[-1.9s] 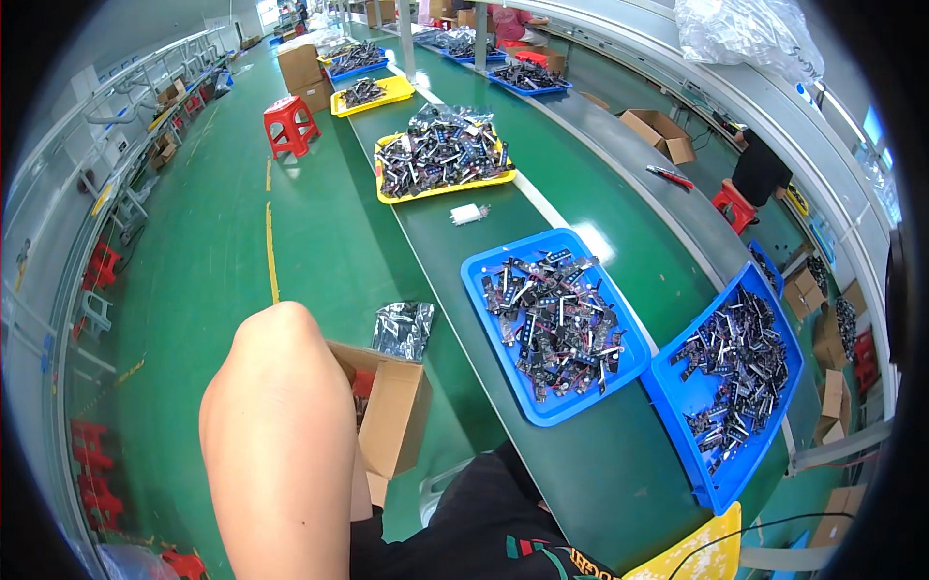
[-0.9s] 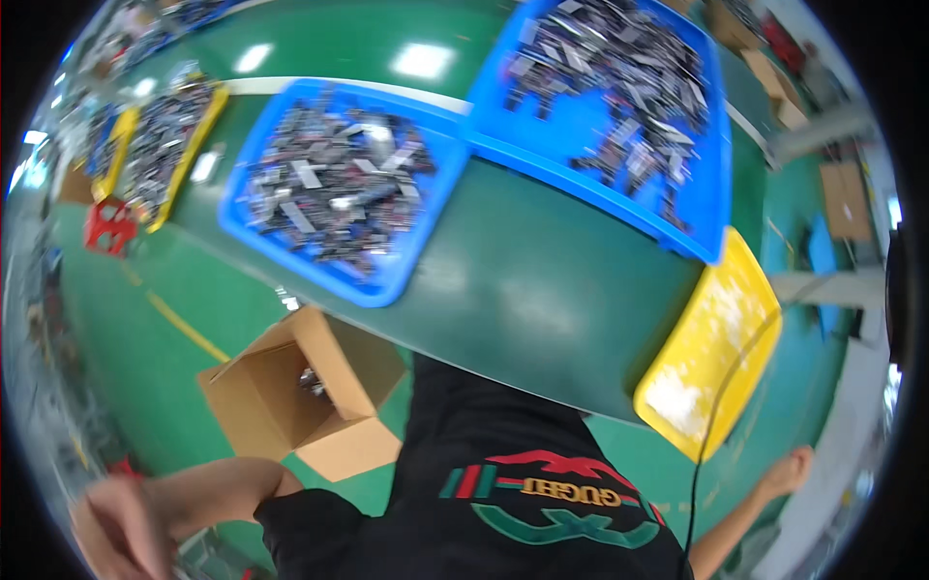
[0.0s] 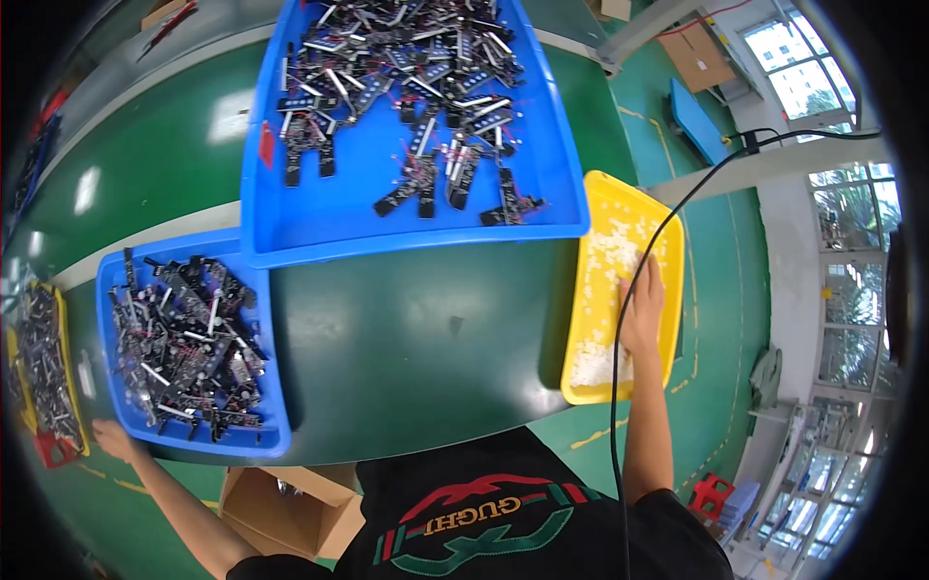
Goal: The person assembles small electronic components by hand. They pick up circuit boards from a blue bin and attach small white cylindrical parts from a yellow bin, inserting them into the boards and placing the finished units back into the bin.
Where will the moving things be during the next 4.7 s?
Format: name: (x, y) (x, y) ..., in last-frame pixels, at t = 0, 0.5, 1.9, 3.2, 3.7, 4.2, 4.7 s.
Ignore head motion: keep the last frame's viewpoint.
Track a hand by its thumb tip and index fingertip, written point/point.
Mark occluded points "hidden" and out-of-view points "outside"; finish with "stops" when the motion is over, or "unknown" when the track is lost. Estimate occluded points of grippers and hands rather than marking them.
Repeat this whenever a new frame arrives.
black circuit board with wires: hidden hidden hidden hidden (397, 163) (457, 88) (429, 75)
left hand: (92, 420)/(95, 429) (100, 394)/(96, 418) (95, 419)/(95, 415) (395, 160)/(396, 146) (388, 162)/(396, 130) (396, 85)/(400, 36) (380, 95)/(339, 33)
right hand: (624, 281)/(644, 255) (625, 280)/(644, 254) (591, 286)/(616, 251) (619, 278)/(625, 274) (615, 323)/(613, 316) (540, 158)/(560, 109) (520, 55)/(502, 46)

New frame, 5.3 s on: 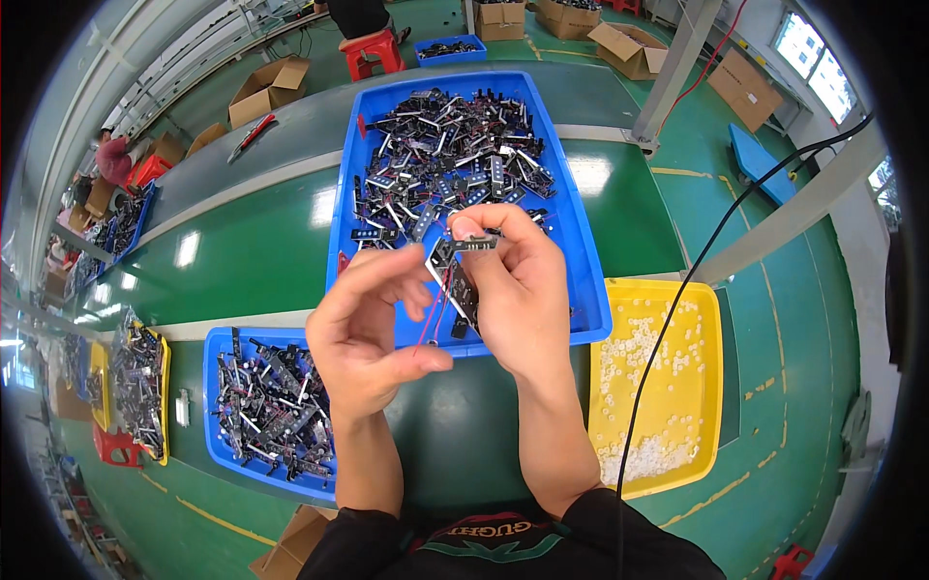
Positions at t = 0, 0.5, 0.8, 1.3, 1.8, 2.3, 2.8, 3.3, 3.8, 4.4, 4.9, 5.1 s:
black circuit board with wires: (464, 261) (416, 278) (408, 289) (473, 302) (617, 360) (438, 304) (374, 349) (340, 345) (327, 320) (343, 308) (274, 401) (226, 382)
small white cap: hidden hidden (581, 192) hidden hidden hidden hidden (389, 324) (387, 316) (410, 326) (310, 365) hidden
left hand: (462, 368)/(407, 250) (433, 325)/(378, 272) (404, 277)/(390, 223) (515, 290)/(514, 276) (621, 396)/(637, 372) (452, 294)/(447, 235) (412, 328)/(418, 268) (377, 349)/(382, 292) (370, 326)/(358, 304) (386, 335)/(375, 315) (292, 384)/(282, 372) (240, 378)/(231, 366)
right hand: (460, 230)/(451, 229) (424, 248)/(415, 244) (592, 188)/(583, 184) (609, 206)/(587, 191) (323, 452)/(333, 449) (545, 300)/(550, 265) (405, 382)/(381, 369) (388, 337)/(387, 320) (393, 342)/(388, 318) (405, 342)/(402, 310) (365, 382)/(353, 355) (395, 396)/(383, 373)

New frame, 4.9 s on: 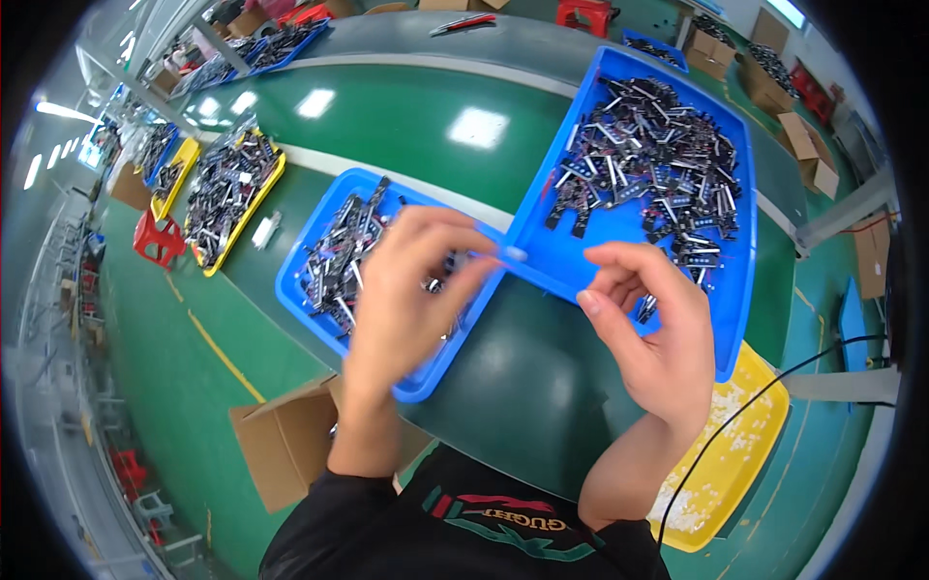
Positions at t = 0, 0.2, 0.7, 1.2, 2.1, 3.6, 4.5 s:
black circuit board with wires: (447, 270) (361, 226) hidden hidden hidden hidden hidden
black circuit board with wires: hidden hidden hidden (638, 240) (646, 396) (559, 370) hidden
small white cap: hidden hidden hidden hidden (664, 442) (596, 385) hidden
left hand: (478, 263)/(481, 245) (380, 229)/(377, 212) (492, 254)/(509, 237) (648, 251)/(635, 223) (649, 396)/(649, 344) (572, 379)/(564, 339) (613, 261)/(598, 242)
right hand: (588, 300)/(596, 269) (578, 329)/(577, 301) (691, 449)/(709, 431) (669, 452)/(675, 447) (655, 450)/(673, 437) (642, 440)/(678, 411) (673, 444)/(680, 443)

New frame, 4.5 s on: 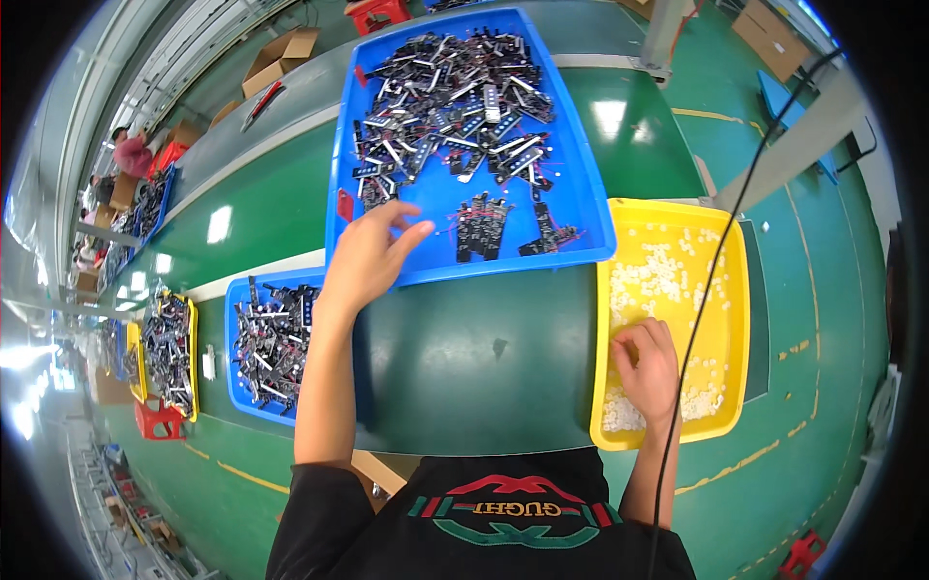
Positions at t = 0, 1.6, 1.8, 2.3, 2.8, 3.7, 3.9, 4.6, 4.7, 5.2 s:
black circuit board with wires: (467, 232) (493, 292) (504, 300) (505, 310) (511, 313) (251, 350) hidden hidden hidden hidden
black circuit board with wires: (491, 229) (491, 229) (491, 229) (491, 229) (491, 229) (491, 229) (491, 229) (491, 229) (479, 226) (453, 226)
small white cap: hidden (552, 323) (556, 335) (563, 340) hidden hidden hidden hidden hidden hidden
left hand: (423, 226)/(409, 218) (500, 364)/(464, 319) (509, 372)/(475, 333) (516, 383)/(479, 357) (520, 382)/(488, 357) (246, 352)/(242, 353) (233, 344)/(225, 344) (491, 206)/(488, 185) (488, 207)/(488, 193) (433, 199)/(423, 190)
right hand: (623, 347)/(627, 342) (538, 359)/(548, 307) (544, 360)/(554, 316) (549, 358)/(558, 329) (544, 364)/(551, 347) (624, 327)/(630, 321) (629, 329)/(632, 317) (633, 338)/(637, 333) (631, 338)/(635, 334) (619, 344)/(625, 335)

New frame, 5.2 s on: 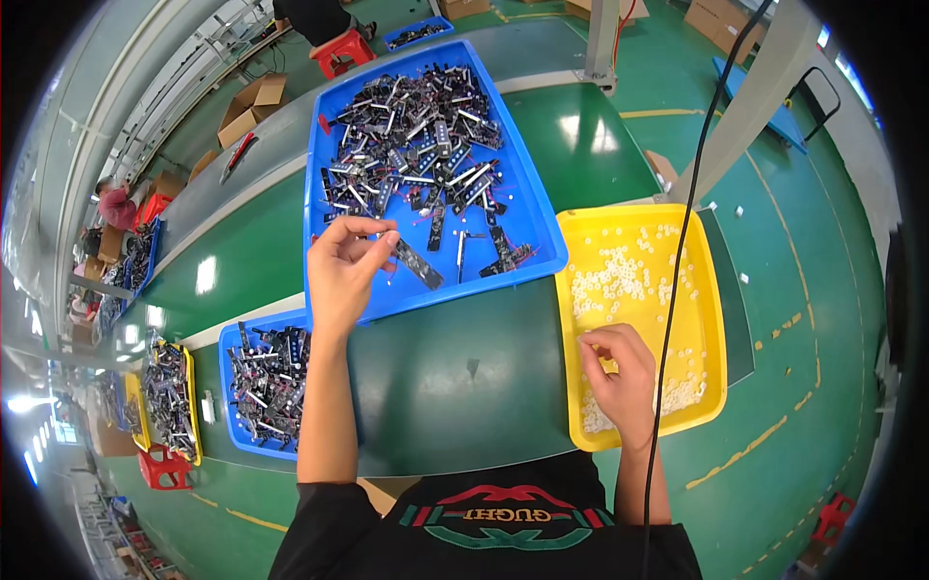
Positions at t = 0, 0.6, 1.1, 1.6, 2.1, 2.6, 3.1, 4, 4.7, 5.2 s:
black circuit board with wires: (411, 260) (430, 323) (445, 371) (438, 368) (451, 391) (474, 409) (496, 417) (258, 377) hidden hidden
black circuit board with wires: (462, 255) (462, 255) (462, 255) (462, 255) (462, 255) (462, 255) (462, 255) (462, 255) (462, 255) (442, 238)
small white cap: hidden (483, 345) (486, 366) (492, 382) (498, 390) (497, 390) hidden hidden hidden hidden
left hand: (394, 237)/(384, 230) (447, 357)/(414, 293) (464, 388)/(430, 355) (455, 389)/(423, 356) (465, 404)/(433, 373) (473, 417)/(457, 389) (494, 422)/(484, 396) (266, 377)/(250, 371) (466, 252)/(441, 234) (446, 230)/(440, 226)
right hand: (585, 348)/(589, 338) (476, 379)/(480, 334) (482, 386)/(480, 358) (486, 388)/(501, 362) (503, 399)/(493, 367) (505, 387)/(496, 375) (515, 396)/(513, 370) (599, 352)/(601, 329) (599, 354)/(597, 342) (599, 349)/(602, 340)

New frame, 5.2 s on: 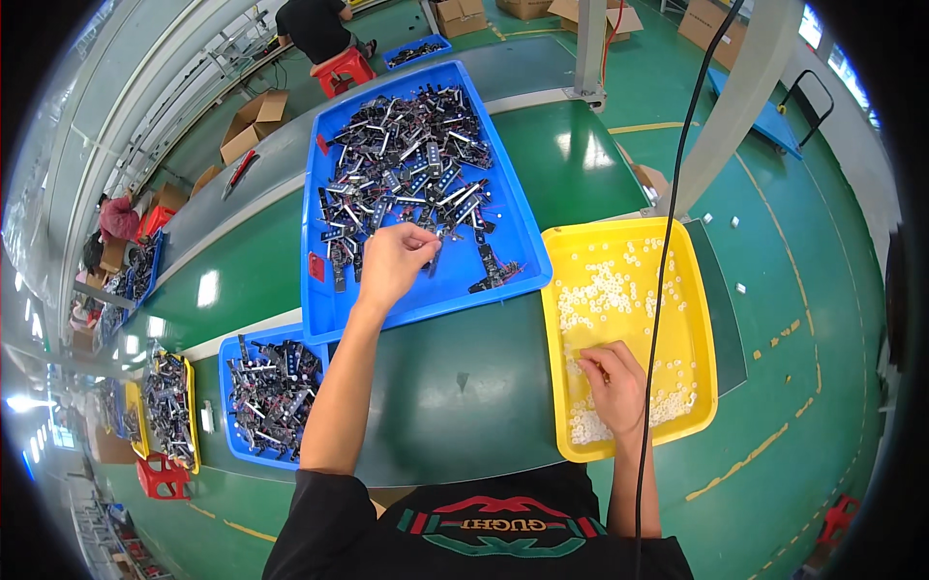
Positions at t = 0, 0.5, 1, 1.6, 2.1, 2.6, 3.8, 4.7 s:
black circuit board with wires: (433, 255) (464, 326) (499, 397) (500, 396) (499, 396) (368, 309) hidden hidden
black circuit board with wires: (493, 273) (493, 273) (493, 273) (493, 273) (493, 273) (493, 273) (493, 273) (480, 248)
small white cap: hidden (525, 371) (511, 386) (511, 391) hidden hidden hidden hidden
left hand: (437, 248)/(432, 243) (474, 303)/(457, 290) (508, 381)/(499, 363) (510, 393)/(510, 380) (507, 395)/(504, 382) (356, 300)/(344, 291) (437, 279)/(436, 260) (464, 242)/(463, 226)
right hand: (588, 362)/(590, 353) (531, 379)/(531, 364) (516, 389)/(513, 372) (518, 397)/(516, 377) (514, 396)/(523, 385) (605, 367)/(615, 338) (598, 372)/(594, 361) (597, 371)/(595, 360)

